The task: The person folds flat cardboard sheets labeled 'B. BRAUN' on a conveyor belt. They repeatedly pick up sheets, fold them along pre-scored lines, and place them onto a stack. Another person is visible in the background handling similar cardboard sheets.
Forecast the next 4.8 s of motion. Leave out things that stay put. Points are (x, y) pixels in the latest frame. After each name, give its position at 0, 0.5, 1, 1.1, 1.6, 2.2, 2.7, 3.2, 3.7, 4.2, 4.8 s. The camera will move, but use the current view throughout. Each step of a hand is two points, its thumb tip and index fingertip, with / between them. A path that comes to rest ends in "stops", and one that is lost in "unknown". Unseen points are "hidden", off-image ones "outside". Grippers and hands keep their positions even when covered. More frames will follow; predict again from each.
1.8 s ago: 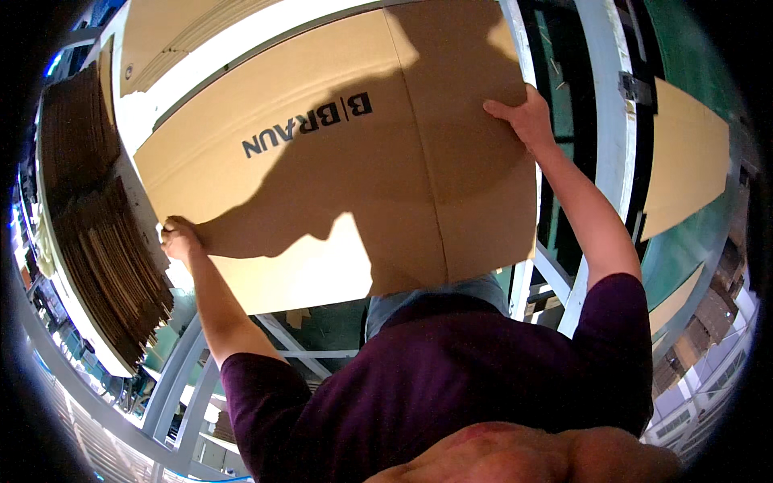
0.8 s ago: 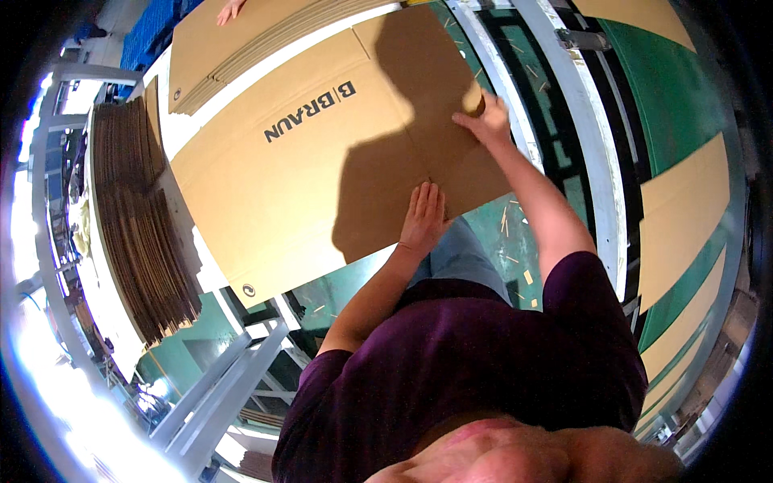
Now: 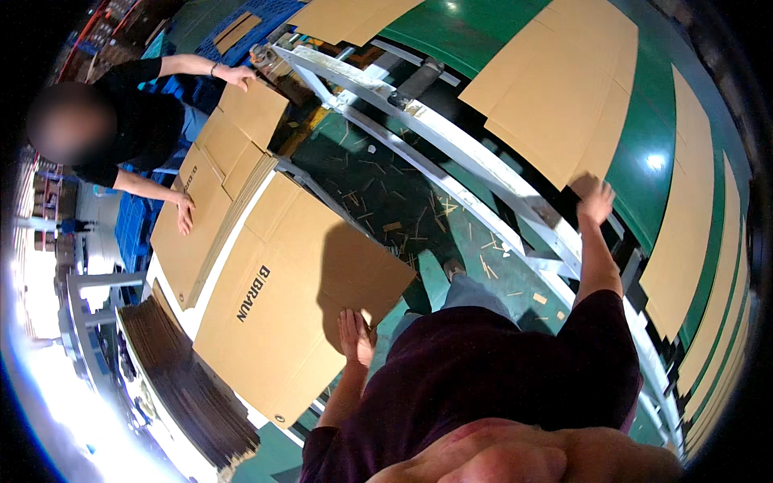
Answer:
B. Braun cardboard sheet: (562, 91) (554, 56) (541, 48) (532, 62) (491, 94) (267, 327) (270, 337) (279, 311) (287, 298) (276, 312) (273, 312)
left hand: (375, 329)/(356, 313) (375, 322)/(357, 306) (378, 322)/(360, 307) (375, 318)/(359, 304) (377, 320)/(362, 308) (383, 307)/(376, 298) (388, 332)/(377, 319) (361, 360)/(358, 352) (388, 320)/(383, 314) (389, 318)/(381, 315) (390, 318)/(377, 309)
right hand: (585, 199)/(593, 182) (571, 154)/(560, 129) (658, 72)/(666, 69) (631, 101)/(628, 95) (525, 133)/(521, 129) (368, 291)/(366, 284) (335, 361)/(335, 369) (364, 354)/(375, 364) (421, 174)/(423, 153) (344, 279)/(340, 271) (349, 285)/(336, 272)

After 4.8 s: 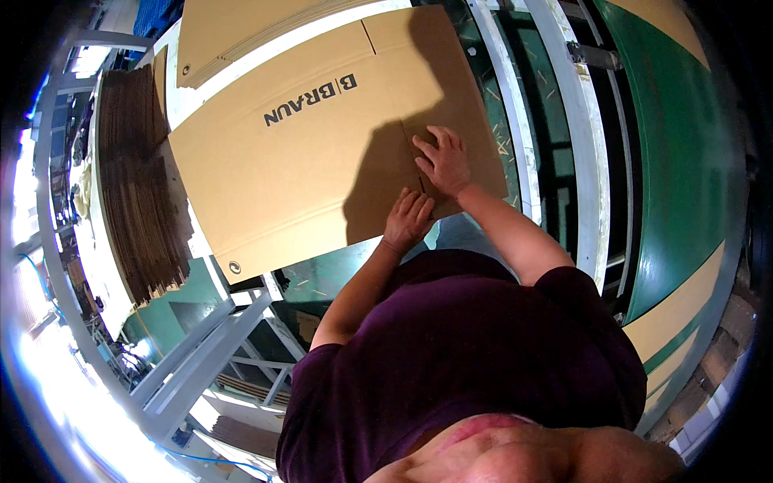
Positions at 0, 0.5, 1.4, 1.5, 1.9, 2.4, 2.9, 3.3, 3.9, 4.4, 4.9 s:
B. Braun cardboard sheet: (679, 308) (679, 308) (679, 308) (679, 308) (679, 308) (683, 379) (691, 370) (691, 313) (713, 300) (696, 258) (542, 286)
left hand: (433, 218)/(431, 202) (434, 218)/(431, 198) (423, 217)/(423, 201) (421, 218)/(419, 201) (390, 209)/(393, 192) (379, 203)/(373, 188) (395, 207)/(394, 189) (395, 207)/(391, 189) (396, 214)/(395, 195) (398, 215)/(398, 196) (416, 213)/(410, 199)
right hand: (420, 160)/(418, 138) (466, 100)/(485, 87) (470, 179)/(491, 158) (475, 187)/(495, 168) (569, 245)/(569, 240) (621, 307)/(618, 303) (575, 299)/(597, 289) (598, 226)/(611, 220) (664, 280)/(656, 276) (621, 210)/(626, 201) (457, 235)/(452, 217)

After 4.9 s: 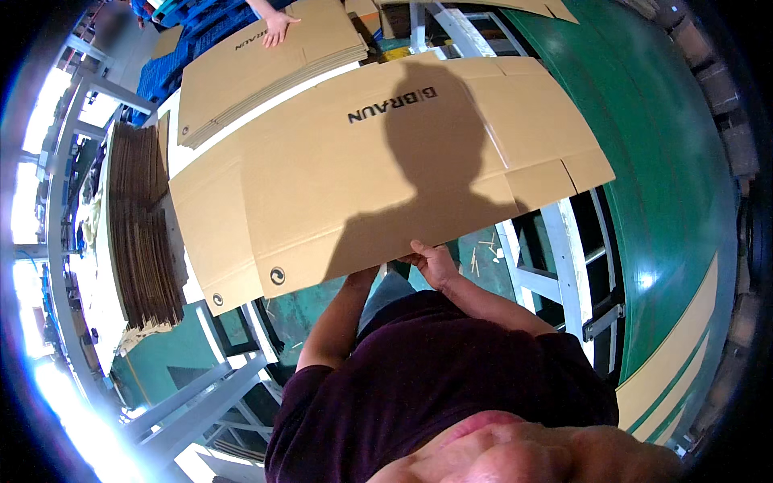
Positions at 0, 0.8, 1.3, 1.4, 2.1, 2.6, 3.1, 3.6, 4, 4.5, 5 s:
B. Braun cardboard sheet: (417, 169) (321, 181) (340, 166) (343, 167) (294, 181) (309, 174) (321, 179) (314, 171) (309, 174) stops
left hand: (384, 242)/(377, 231) (366, 291)/(368, 283) (405, 240)/(406, 227) (402, 242)/(401, 231) (389, 243)/(382, 220) (295, 200)/(269, 192) (280, 205)/(256, 200) stops
right hand: (414, 242)/(409, 229) (343, 261)/(343, 278) (508, 144)/(517, 133) (504, 144)/(509, 135) (373, 202)/(371, 190) (375, 237)/(363, 205) (371, 251)/(376, 246) (332, 150)/(339, 144) (335, 151)/(342, 145) (388, 237)/(374, 225) (404, 248)/(383, 236)

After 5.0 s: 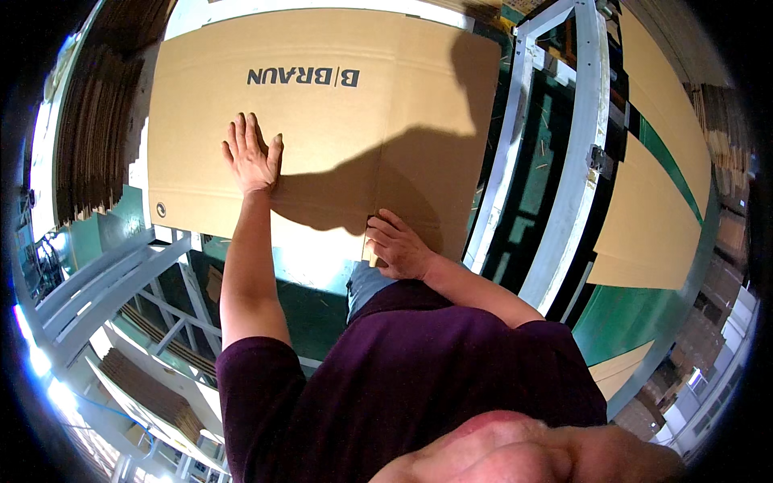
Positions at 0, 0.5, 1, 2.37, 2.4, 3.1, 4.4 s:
B. Braun cardboard sheet: (320, 127) (320, 124) (319, 129) (311, 108) (309, 107) (147, 149) (147, 149)
B. Braun cardboard sheet: (646, 223) (646, 223) (646, 223) (646, 223) (646, 223) (683, 259) (618, 299)
left hand: (277, 136)/(250, 114) (279, 135)/(251, 113) (280, 132)/(251, 111) (359, 236)/(365, 216) (355, 236)/(362, 217) (325, 231)/(335, 216) (360, 240)/(364, 218)
right hand: (382, 267)/(369, 247) (375, 263)/(367, 241) (375, 260)/(368, 222) (424, 202)/(464, 175) (429, 201)/(468, 176) (601, 251)/(613, 243) (540, 251)/(547, 237)

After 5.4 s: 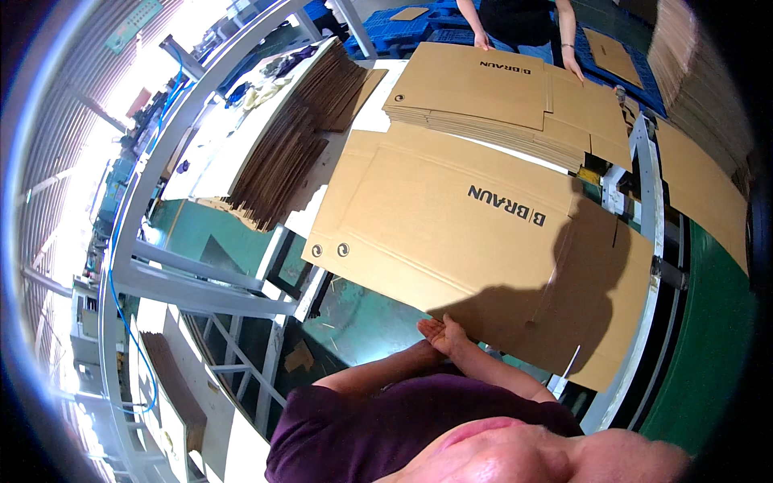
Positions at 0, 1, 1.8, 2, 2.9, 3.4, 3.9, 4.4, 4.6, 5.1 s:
B. Braun cardboard sheet: (489, 242) (482, 243) (473, 227) (487, 224) (511, 245) (510, 239) (491, 229) (495, 218) (496, 220) (487, 231)
left hand: (447, 358)/(449, 352) (493, 344)/(507, 328) (493, 338)/(500, 329) (485, 343)/(492, 334) (489, 344)/(493, 338) (481, 346)/(497, 327) (522, 248)/(530, 222) (525, 236)/(526, 215) (525, 234)/(528, 214) (503, 303)/(518, 278)
right hand: (444, 313)/(429, 320) (631, 321)/(641, 315) (529, 300)/(536, 283) (520, 304)/(533, 282) (498, 342)/(504, 308) (552, 289)/(585, 277) (547, 279)/(577, 271) (584, 262)/(578, 273) (581, 259)/(578, 268) (563, 280)/(569, 281)

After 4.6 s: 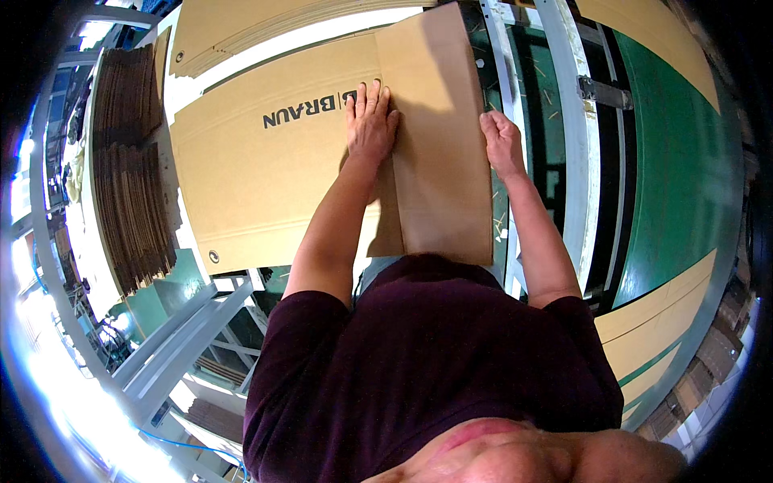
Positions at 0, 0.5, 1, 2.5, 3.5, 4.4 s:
B. Braun cardboard sheet: (332, 151) (336, 150) (328, 151) (317, 151) (323, 143) (319, 129)
left hand: (396, 112)/(386, 88) (408, 204)/(409, 172) (409, 246)/(410, 221) (183, 176)/(194, 187) (186, 169)/(196, 181) (347, 43)/(333, 37)
right hand: (481, 117)/(482, 127) (469, 141)/(478, 137) (457, 141)/(477, 131) (444, 116)/(474, 108) (456, 101)/(475, 104) (397, 99)/(418, 76)

